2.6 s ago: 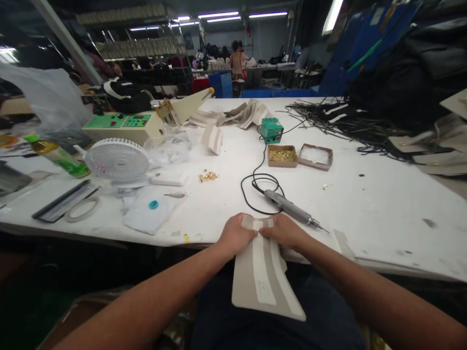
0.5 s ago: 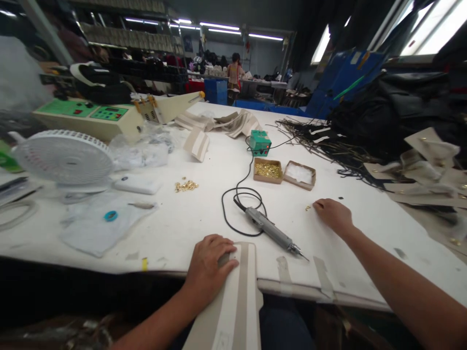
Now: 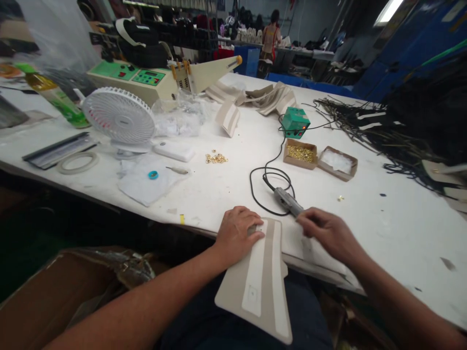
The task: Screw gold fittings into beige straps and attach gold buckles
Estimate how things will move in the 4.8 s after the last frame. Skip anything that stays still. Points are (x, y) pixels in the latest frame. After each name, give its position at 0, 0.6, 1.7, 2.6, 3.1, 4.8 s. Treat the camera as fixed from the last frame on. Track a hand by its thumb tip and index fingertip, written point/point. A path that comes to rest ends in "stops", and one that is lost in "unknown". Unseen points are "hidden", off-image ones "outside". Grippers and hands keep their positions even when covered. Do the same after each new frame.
gray electric screwdriver: (293, 206) (293, 206) (293, 206) (309, 196) (297, 196) (294, 201)
right hand: (302, 216)/(302, 222) (262, 228)/(264, 235) (262, 227)/(265, 231) (304, 196)/(297, 196) (263, 202)/(270, 206) (259, 211)/(268, 213)

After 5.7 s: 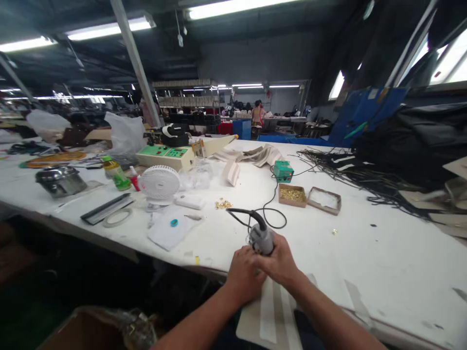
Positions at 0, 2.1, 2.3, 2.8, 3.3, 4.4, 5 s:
beige panel with strap handle: (269, 311) hidden (224, 286) (259, 292) (277, 302) (301, 347) (281, 323)
gray electric screwdriver: (262, 240) (304, 246) stops
gold buckle: hidden hidden (239, 251) (262, 285) (282, 295) hidden hidden
right hand: (248, 252)/(257, 247) (232, 209)/(232, 212) (237, 248)/(238, 250) (266, 293)/(260, 292) (291, 311)/(283, 299) (283, 307)/(280, 316) (272, 270)/(279, 281)

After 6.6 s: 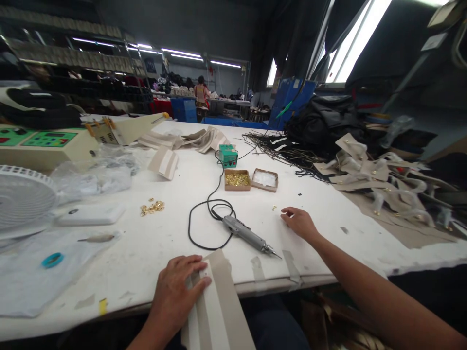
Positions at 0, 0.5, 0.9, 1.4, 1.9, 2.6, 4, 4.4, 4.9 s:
beige panel with strap handle: (217, 309) (214, 302) (216, 295) (215, 292) (214, 289) (216, 302) (219, 325) (221, 342) (224, 347)
left hand: (204, 276)/(206, 266) (204, 276)/(205, 265) (206, 275)/(204, 263) (206, 274)/(203, 262) (206, 274)/(202, 262) (207, 274)/(205, 263) (205, 278)/(207, 268) (208, 285)/(208, 274) (210, 285)/(208, 273)
right hand: (283, 213)/(281, 212) (280, 209)/(277, 211) (304, 221)/(302, 222) (313, 223)/(311, 220) (308, 216)/(306, 217) (289, 226)/(285, 227) (289, 227)/(289, 231) (290, 227)/(291, 229) (220, 274)/(225, 280)

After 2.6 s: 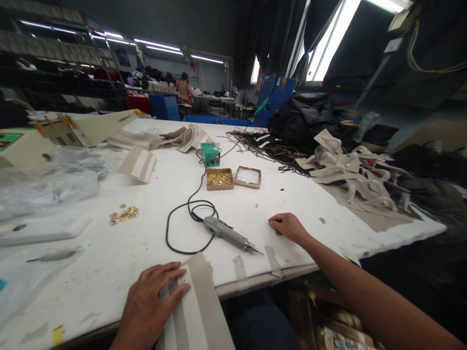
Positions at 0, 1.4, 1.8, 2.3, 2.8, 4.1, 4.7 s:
beige panel with strap handle: (196, 311) (198, 337) outside outside outside outside outside
left hand: (185, 283)/(184, 271) (183, 288)/(186, 276) (186, 295)/(186, 283) (189, 294)/(186, 282) stops
right hand: (272, 223)/(268, 224) (272, 224)/(272, 228) (273, 224)/(274, 225) (196, 282)/(203, 288) (181, 290)/(184, 295) (181, 286)/(188, 288) (226, 245)/(230, 240)

